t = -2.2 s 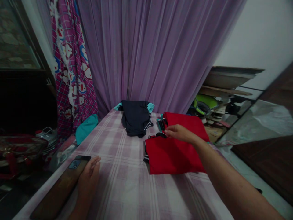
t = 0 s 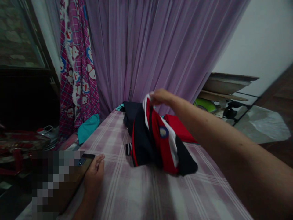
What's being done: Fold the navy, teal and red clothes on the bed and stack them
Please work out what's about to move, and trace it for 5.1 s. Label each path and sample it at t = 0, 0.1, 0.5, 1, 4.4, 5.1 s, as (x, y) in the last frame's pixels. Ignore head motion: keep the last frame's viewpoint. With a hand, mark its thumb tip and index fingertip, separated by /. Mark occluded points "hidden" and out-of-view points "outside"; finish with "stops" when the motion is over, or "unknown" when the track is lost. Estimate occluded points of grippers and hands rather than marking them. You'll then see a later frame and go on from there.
red, navy and white jacket: hidden hidden (133, 100) (135, 118) (134, 120) (137, 120)
red, navy and white jacket: (180, 129) (180, 129) (180, 129) (180, 129) (180, 129) (187, 128)

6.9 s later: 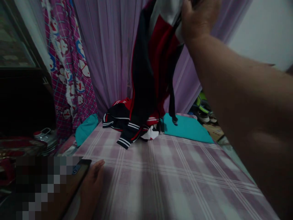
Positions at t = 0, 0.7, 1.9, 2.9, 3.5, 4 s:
red, navy and white jacket: (154, 146) (126, 115) stops
teal jacket: (185, 128) (185, 128) (208, 206) (177, 44) (148, 121) (148, 121)
left hand: (103, 167)/(103, 162) (104, 167)/(104, 163) (103, 166)/(104, 160) (102, 166)/(104, 160) (103, 166)/(104, 161) (140, 154)/(133, 139)

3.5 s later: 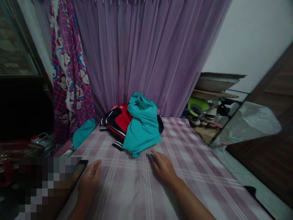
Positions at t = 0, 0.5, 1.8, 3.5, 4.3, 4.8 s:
teal jacket: (142, 125) (142, 125) (166, 149) (153, 139) (147, 165) (153, 154)
left hand: (99, 167)/(100, 162) (133, 154)/(128, 141) (134, 155)/(140, 149) (101, 152)/(110, 145) (124, 126)/(124, 122) (127, 115)/(125, 121)
right hand: (155, 161)/(151, 153) (177, 165)/(172, 164) (213, 187)/(215, 191) (229, 155)/(223, 151) (173, 140)/(175, 136) (183, 163)/(185, 168)

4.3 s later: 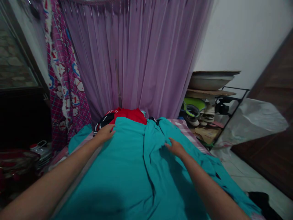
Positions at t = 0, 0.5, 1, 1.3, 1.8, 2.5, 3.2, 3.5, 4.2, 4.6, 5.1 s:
teal jacket: (140, 171) (145, 159) (144, 161) (133, 153) (137, 161) (138, 179) (138, 174) (141, 173) (145, 178) (142, 178) (142, 178)
left hand: (115, 131)/(116, 127) (120, 120)/(119, 125) (120, 120)/(120, 124) (107, 116)/(104, 115) (127, 154)/(126, 147) (146, 210)/(148, 197) (129, 193)/(130, 175) (130, 194)/(130, 176) (132, 198)/(132, 180) (125, 190)/(124, 176) (101, 172)/(98, 165)
right hand: (166, 144)/(169, 139) (171, 170)/(175, 174) unknown

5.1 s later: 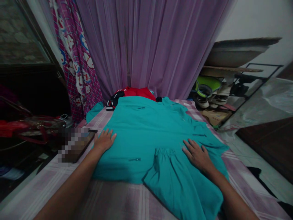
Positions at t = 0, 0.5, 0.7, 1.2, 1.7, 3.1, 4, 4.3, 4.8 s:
left hand: (116, 134)/(112, 130) (119, 131)/(116, 126) (127, 130)/(122, 124) (133, 137)/(132, 130) (134, 137)/(131, 130) (141, 126)/(141, 119) (132, 120)/(128, 114) (132, 120)/(129, 114) (146, 138)/(145, 132)
right hand: (184, 149)/(183, 141) (188, 149)/(188, 142) (186, 149)/(185, 141) (191, 150)/(190, 143) (190, 148)/(188, 141) (182, 136)/(182, 131) (180, 127)/(181, 123) (181, 145)/(178, 136) (193, 146)/(191, 139)

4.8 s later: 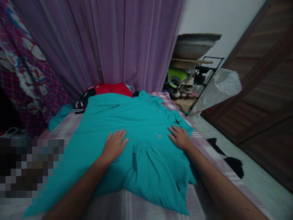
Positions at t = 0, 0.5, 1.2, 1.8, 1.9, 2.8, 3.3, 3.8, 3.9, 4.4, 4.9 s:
teal jacket: (126, 136) (126, 136) (126, 136) (126, 136) (126, 136) (130, 137) (130, 133) (131, 139) (130, 140) stops
left hand: (124, 138)/(124, 131) (87, 154)/(87, 144) (83, 153)/(80, 145) (80, 156)/(81, 150) (80, 156)/(81, 150) (141, 164)/(139, 160) (120, 119)/(112, 112) (156, 175)/(150, 168) (157, 171)/(152, 169) (153, 173)/(150, 181) (157, 188)/(156, 192)
right hand: (169, 134)/(167, 128) (169, 134)/(167, 129) (169, 144)/(166, 136) (178, 145)/(173, 143) (180, 146)/(175, 144) (184, 149)/(174, 147) (187, 145)/(174, 143) (182, 160)/(180, 160) (185, 153)/(183, 156) (189, 162)/(188, 162) (180, 147)/(178, 140)

